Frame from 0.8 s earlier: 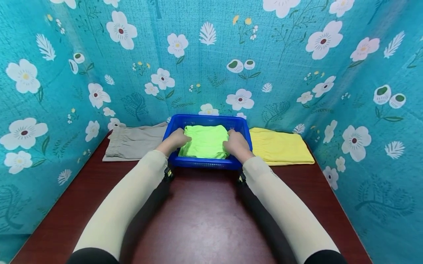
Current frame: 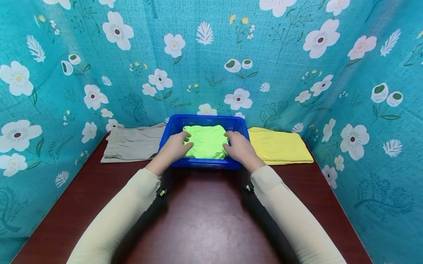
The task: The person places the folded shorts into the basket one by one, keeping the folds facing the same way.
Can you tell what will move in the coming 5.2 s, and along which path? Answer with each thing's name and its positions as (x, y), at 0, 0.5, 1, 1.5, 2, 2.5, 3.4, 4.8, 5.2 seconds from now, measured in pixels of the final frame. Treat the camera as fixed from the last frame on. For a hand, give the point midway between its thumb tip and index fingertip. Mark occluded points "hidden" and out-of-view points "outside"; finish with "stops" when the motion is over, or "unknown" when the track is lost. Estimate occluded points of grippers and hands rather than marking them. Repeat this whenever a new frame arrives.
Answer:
yellow folded shorts: (279, 146) (279, 146) (279, 146) (279, 146) (279, 146) (279, 146) (279, 150) (280, 160) (279, 161)
left hand: (196, 139) (211, 147) (225, 150) (236, 159) (262, 178) (273, 183) (283, 177) (273, 175) (276, 177)
right hand: (227, 140) (234, 141) (245, 141) (257, 143) (271, 146) (279, 148) (278, 158) (283, 161) (286, 161)

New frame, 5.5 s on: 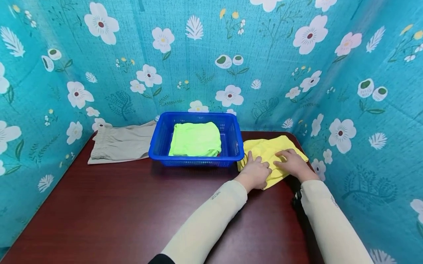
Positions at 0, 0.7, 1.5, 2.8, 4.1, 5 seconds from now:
yellow folded shorts: (271, 159) (270, 167) (267, 174) (258, 185) (240, 191) (228, 192)
left hand: (272, 179) (279, 189) (278, 199) (256, 207) (232, 210) (218, 210)
right hand: (279, 159) (281, 166) (278, 172) (268, 185) (251, 193) (238, 195)

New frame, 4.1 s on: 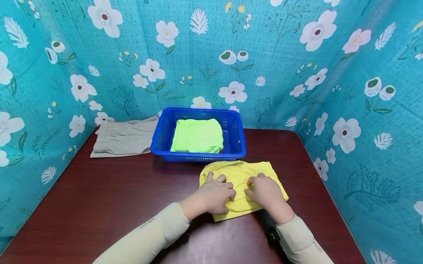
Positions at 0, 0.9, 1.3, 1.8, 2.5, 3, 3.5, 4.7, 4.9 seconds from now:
yellow folded shorts: (242, 188) (229, 189) (224, 189) (217, 189) (211, 188) stops
left hand: (233, 207) (219, 207) (212, 207) (202, 206) (195, 204) (192, 203) (190, 203) (188, 178) (185, 175)
right hand: (252, 190) (240, 192) (234, 194) (227, 195) (222, 195) (223, 195) (221, 193) (236, 182) (239, 180)

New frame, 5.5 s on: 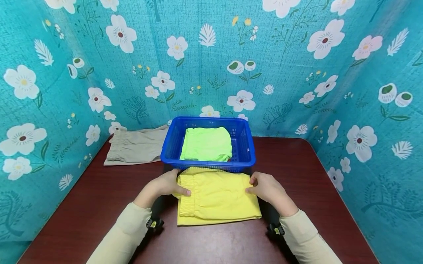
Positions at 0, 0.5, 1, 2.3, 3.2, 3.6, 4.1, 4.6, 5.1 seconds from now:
right hand: (252, 189) (251, 188) (250, 188) (244, 189) (244, 188) (245, 187) (245, 185) (246, 183) (248, 178)

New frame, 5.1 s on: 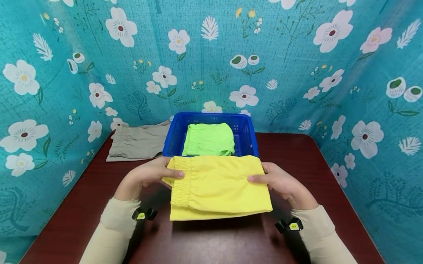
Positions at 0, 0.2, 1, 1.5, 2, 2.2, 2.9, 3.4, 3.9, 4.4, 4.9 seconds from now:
yellow folded shorts: (219, 187) (218, 183) (219, 166) (217, 154) (217, 140) (215, 137) (211, 131) (211, 130) (212, 129) (211, 133) (211, 134)
left hand: (189, 172) (188, 167) (190, 155) (189, 141) (189, 128) (188, 125) (186, 117) (187, 117) (188, 117) (182, 119) (186, 122)
right hand: (251, 174) (251, 171) (253, 155) (251, 144) (251, 132) (250, 130) (244, 125) (243, 125) (244, 126) (244, 130) (244, 131)

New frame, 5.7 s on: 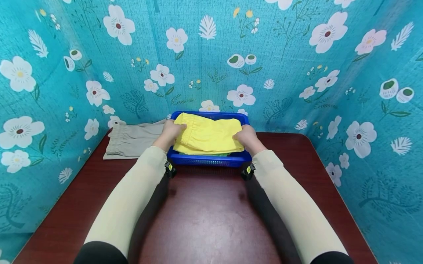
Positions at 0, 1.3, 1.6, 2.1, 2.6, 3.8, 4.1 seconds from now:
left hand: (184, 123) (187, 132) (187, 133) (188, 132) (184, 130) (186, 137) (184, 138)
right hand: (241, 133) (240, 136) (238, 139) (236, 144) (233, 143) (224, 141) (223, 141)

